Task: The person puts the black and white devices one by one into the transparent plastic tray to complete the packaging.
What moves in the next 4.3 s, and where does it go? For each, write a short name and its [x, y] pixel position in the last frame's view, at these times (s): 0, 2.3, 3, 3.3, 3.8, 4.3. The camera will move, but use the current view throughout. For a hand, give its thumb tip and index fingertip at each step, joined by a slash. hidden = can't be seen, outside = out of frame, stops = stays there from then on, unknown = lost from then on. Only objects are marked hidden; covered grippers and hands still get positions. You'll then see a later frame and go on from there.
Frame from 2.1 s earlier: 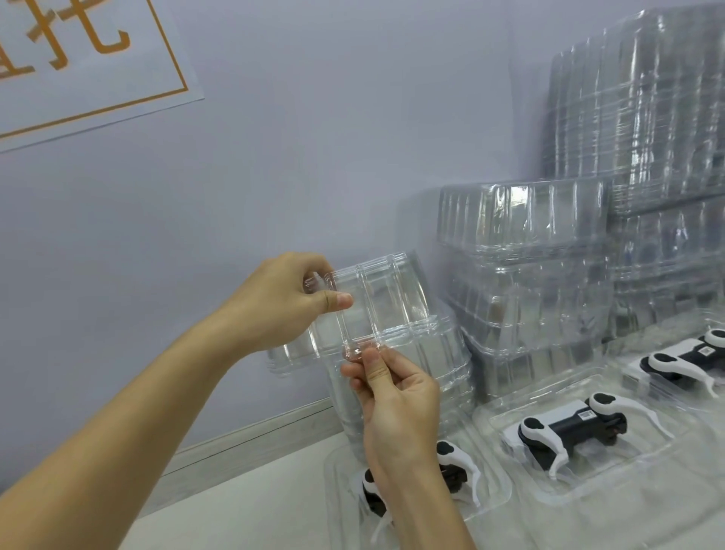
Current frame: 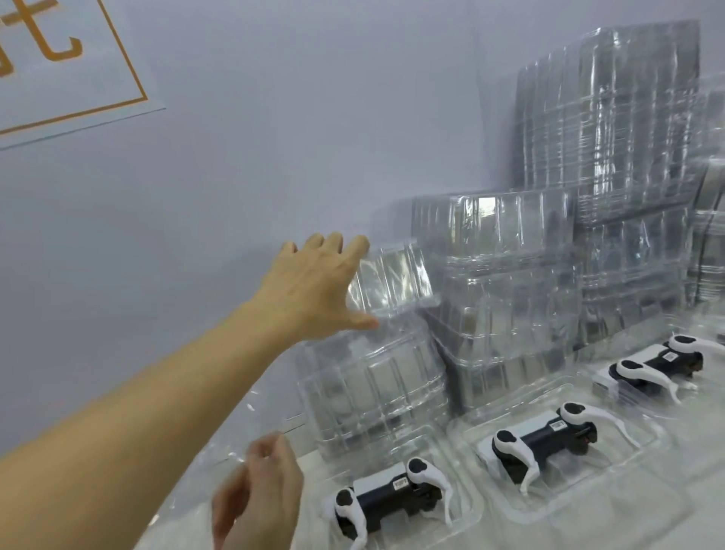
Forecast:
clear plastic tray: hidden [155, 519] outside stops

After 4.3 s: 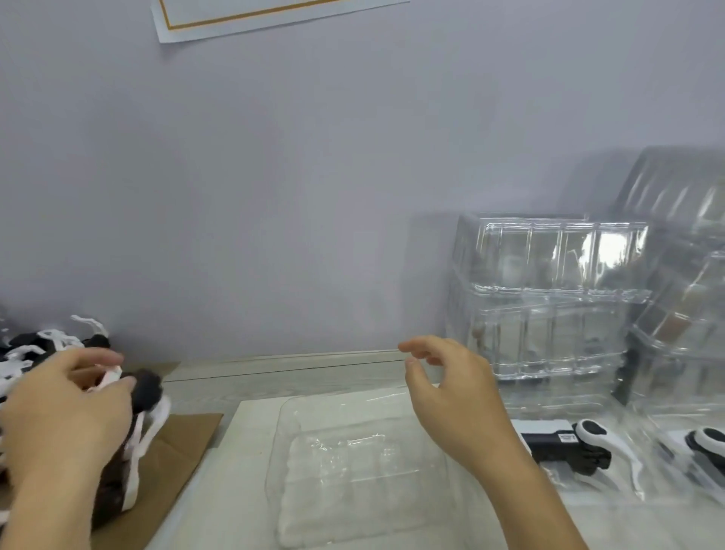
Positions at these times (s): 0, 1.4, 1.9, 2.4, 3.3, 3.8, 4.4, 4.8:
black and white robot dog toy: [127, 437] [378, 346] [380, 344] [435, 308] [357, 402] [348, 417] [351, 416] [355, 426]
left hand: [137, 380]/[127, 359] [322, 305]/[343, 306] [340, 306]/[356, 299] [310, 409]/[321, 393] [305, 409]/[325, 395] [302, 409]/[323, 393] [311, 401]/[321, 397] [310, 414]/[322, 400]
right hand: [408, 355]/[393, 344] [436, 328]/[399, 335] [387, 370]/[372, 327] [424, 318]/[416, 305] [363, 413]/[356, 397] [350, 422]/[350, 407] [347, 428]/[341, 413] [349, 442]/[343, 414]

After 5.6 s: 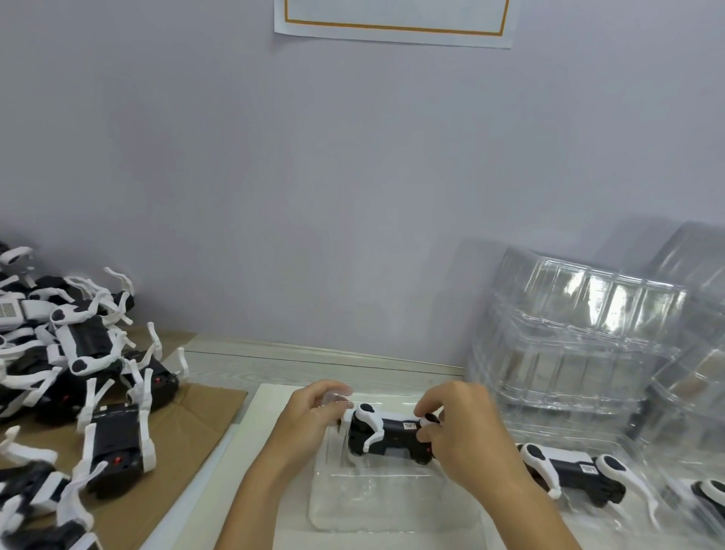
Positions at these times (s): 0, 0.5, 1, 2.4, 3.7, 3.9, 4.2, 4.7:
clear plastic tray: [394, 467] [395, 472] [392, 476] [388, 462] [341, 352] [371, 361] [369, 385] [385, 466]
black and white robot dog toy: [393, 433] [386, 441] [382, 442] [383, 437] [357, 353] [379, 361] [371, 378] [375, 460]
left hand: [345, 404]/[354, 395] [362, 387]/[355, 377] [384, 410]/[366, 383] [421, 481]/[403, 425] [284, 337]/[307, 337] [362, 350]/[387, 340] [394, 400]/[378, 371] [434, 505]/[424, 409]
right hand: [421, 423]/[411, 407] [429, 412]/[434, 422] [422, 407]/[422, 405] [432, 391]/[429, 404] [435, 366]/[453, 360] [414, 382]/[453, 361] [462, 364]/[469, 362] [472, 352]/[473, 347]

